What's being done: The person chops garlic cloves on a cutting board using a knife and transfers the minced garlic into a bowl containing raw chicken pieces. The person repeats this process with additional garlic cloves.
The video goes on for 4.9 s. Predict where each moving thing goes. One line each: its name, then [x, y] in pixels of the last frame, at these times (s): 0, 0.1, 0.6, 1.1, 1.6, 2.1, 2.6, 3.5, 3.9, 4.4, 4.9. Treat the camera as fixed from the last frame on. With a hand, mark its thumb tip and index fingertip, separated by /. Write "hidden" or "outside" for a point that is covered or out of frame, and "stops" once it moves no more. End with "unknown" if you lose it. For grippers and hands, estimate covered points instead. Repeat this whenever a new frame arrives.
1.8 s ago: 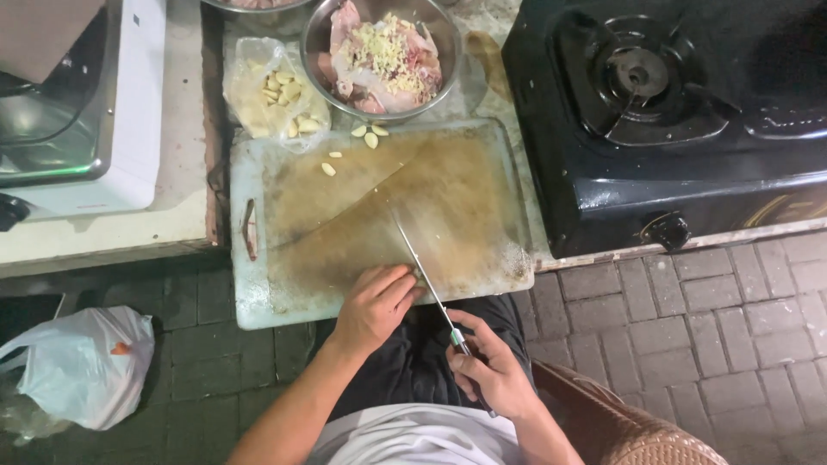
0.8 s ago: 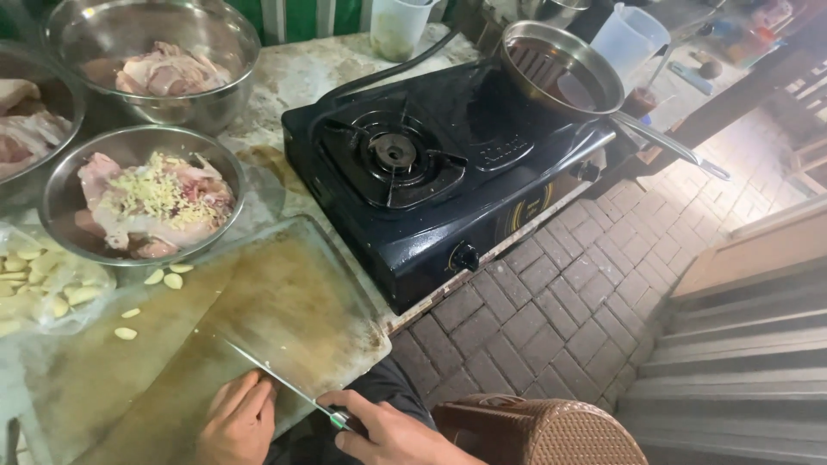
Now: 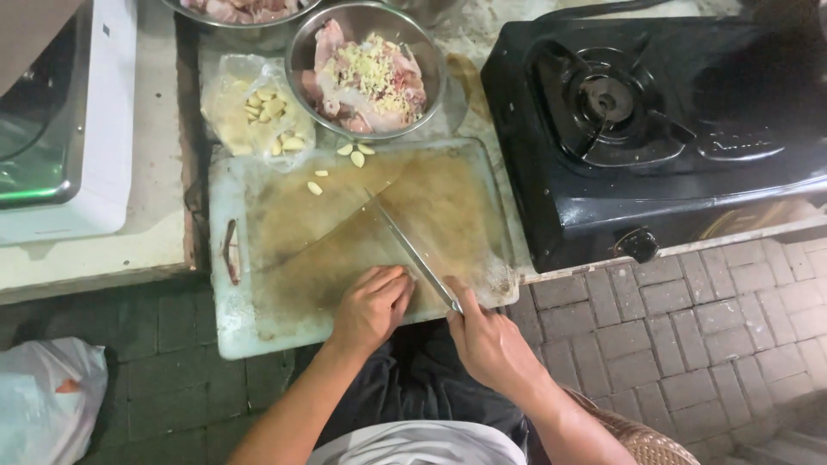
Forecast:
kitchen knife with brown handle: [430, 278] [422, 269] [408, 260] [402, 257] [398, 255] [396, 255] [404, 267] [404, 263] [404, 265] [389, 257] [393, 254]
left hand: [412, 281]/[407, 288] [409, 287]/[410, 285] [411, 288]/[416, 283] [408, 291]/[412, 288] [408, 294]/[414, 288] [402, 292]/[410, 289] [404, 286]/[407, 281] [415, 286]/[412, 288] [393, 290]/[396, 288] [388, 293]/[397, 286] [394, 288]/[403, 278]
right hand: [454, 316]/[444, 284] [447, 313]/[435, 268] [433, 311]/[422, 272] [431, 307]/[419, 276] [423, 301]/[412, 273] [420, 297]/[409, 262] [431, 324]/[422, 283] [435, 332]/[415, 283] [441, 340]/[416, 284] [410, 323]/[402, 273] [411, 314]/[407, 267]

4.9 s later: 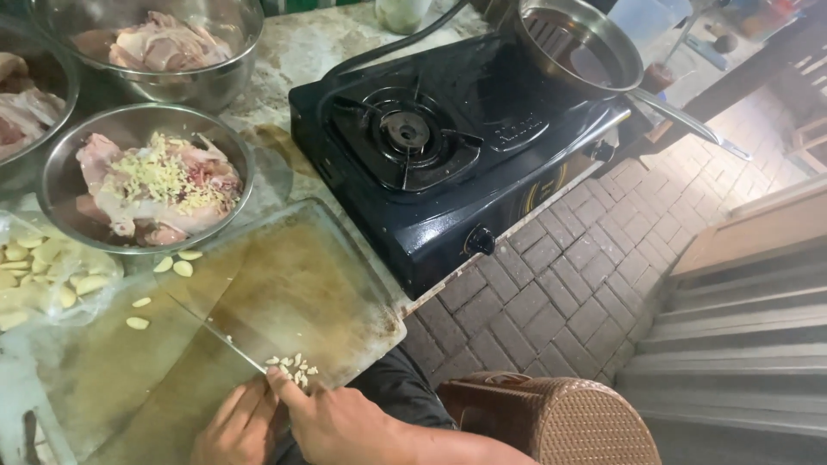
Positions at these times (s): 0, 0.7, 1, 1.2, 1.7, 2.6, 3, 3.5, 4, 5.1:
kitchen knife with brown handle: [252, 363] [246, 366] [246, 365] [237, 361] [283, 351] [271, 369] [271, 372] [270, 376] [268, 365] [286, 362]
chopped garlic: [293, 369] [293, 374] [294, 369] [290, 370] [284, 382] [298, 388] [290, 388] [292, 384] [292, 385] [292, 376]
left hand: [270, 395]/[277, 379] [263, 399]/[272, 389] [278, 406]/[272, 389] [270, 402]/[270, 392] [273, 396]/[257, 371] [274, 399]/[284, 388] [273, 395]/[278, 391] [274, 396]/[283, 386] [278, 393]/[278, 388] [274, 385]/[273, 387]
right hand: [294, 416]/[275, 367] [294, 433]/[264, 375] [286, 416]/[265, 366] [284, 412]/[263, 367] [315, 380]/[292, 344] [314, 409]/[289, 376] [310, 404]/[286, 372] [307, 419]/[290, 389] [309, 406]/[288, 373] [326, 393]/[303, 367]

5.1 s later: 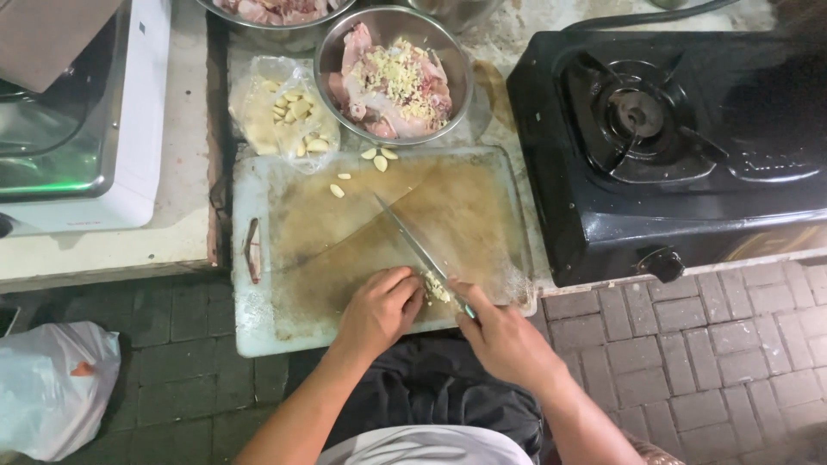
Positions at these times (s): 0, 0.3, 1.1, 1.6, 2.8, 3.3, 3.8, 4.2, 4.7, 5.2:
kitchen knife with brown handle: [438, 275] [426, 262] [423, 266] [419, 269] [415, 263] [440, 284] [430, 273] [424, 262] [442, 272] [440, 270]
right hand: [461, 319]/[449, 287] [446, 305]/[435, 271] [442, 318]/[438, 281] [430, 316]/[425, 278] [428, 308]/[422, 271] [451, 315]/[443, 272] [445, 329]/[439, 285] [439, 325]/[436, 278] [452, 307]/[446, 268] [454, 315]/[445, 282]

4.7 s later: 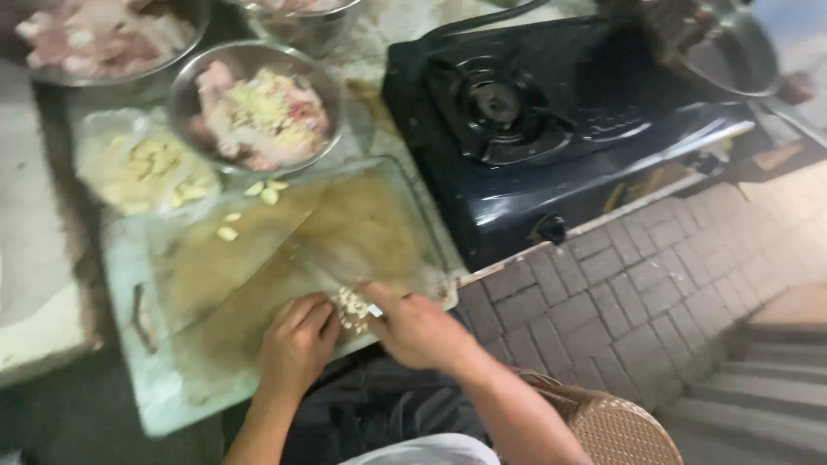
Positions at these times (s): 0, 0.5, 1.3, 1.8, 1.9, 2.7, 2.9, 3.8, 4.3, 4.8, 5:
kitchen knife with brown handle: [349, 289] [348, 287] [337, 285] [371, 282] [376, 287] [342, 304] [349, 308] [416, 284] [369, 283] [383, 311] [432, 363]
chopped garlic: [351, 309] [350, 313] [349, 317] [353, 315] [355, 317] [367, 317] [362, 311] [343, 309] stops
left hand: [334, 308]/[332, 311] [331, 306]/[338, 299] [329, 313]/[337, 301] [341, 302]/[344, 282] [350, 304]/[348, 289] [400, 367]/[396, 304] [393, 362]/[396, 302] [343, 320]/[328, 274] [382, 365]/[381, 297] [373, 335]/[360, 271] [364, 327]/[342, 265]
right hand: [365, 321]/[353, 284] [370, 328]/[357, 298] [353, 333]/[347, 297] [390, 314]/[378, 279] [388, 319]/[376, 277] [387, 357]/[406, 329] [397, 354]/[414, 335] [451, 324]/[444, 313] [398, 300]/[381, 292] [412, 328]/[408, 327] [470, 374]/[460, 371]

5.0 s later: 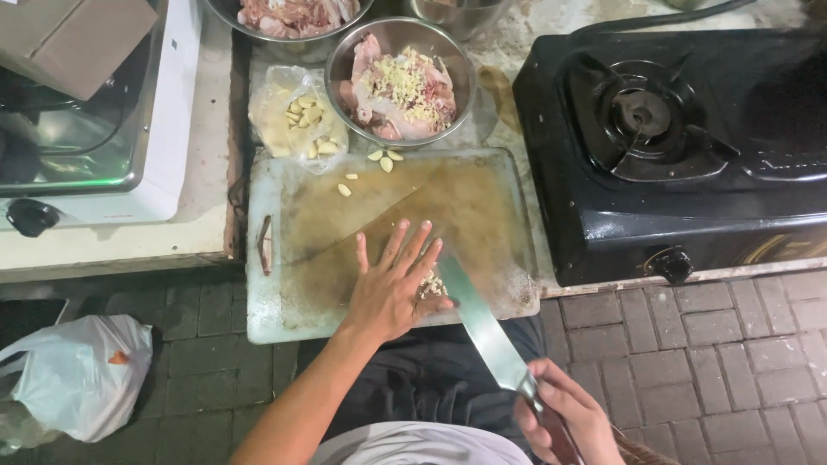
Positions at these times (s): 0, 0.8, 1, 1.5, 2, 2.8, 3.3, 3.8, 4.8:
kitchen knife with brown handle: [504, 362] [497, 359] [480, 354] [438, 333] [433, 324] [471, 286] [523, 298] [518, 336] hidden
chopped garlic: [432, 284] [430, 273] [442, 279] [432, 261] [422, 243] hidden hidden hidden hidden
left hand: [449, 305]/[442, 242] [450, 292]/[417, 221] [464, 293]/[434, 238] [471, 260]/[430, 218] [453, 245]/[405, 203] outside [411, 29]/[416, 19] [393, 46]/[400, 51] [417, 159]/[390, 157]
right hand: [541, 385]/[530, 378] [520, 392]/[512, 382] [500, 382]/[492, 373] [453, 355]/[447, 350] [444, 348]/[440, 344] [489, 325]/[488, 308] [535, 360]/[532, 354] [523, 387]/[522, 379] unknown

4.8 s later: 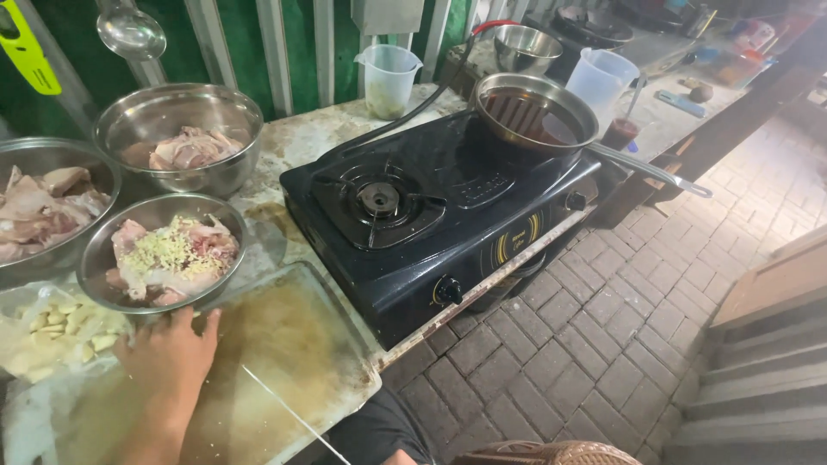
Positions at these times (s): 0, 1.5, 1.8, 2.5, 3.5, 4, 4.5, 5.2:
kitchen knife with brown handle: hidden hidden [354, 441] [350, 431] [332, 433] [342, 420] [338, 425] [335, 433]
peeled garlic clove: hidden hidden hidden hidden hidden [283, 416] [284, 417] [265, 421]
left hand: [212, 312]/[183, 322] [190, 350]/[192, 335] [170, 372]/[164, 353] [101, 415]/[107, 389] [103, 380]/[116, 371] [278, 421]/[279, 415] [278, 415]/[281, 416] [231, 372]/[227, 360]

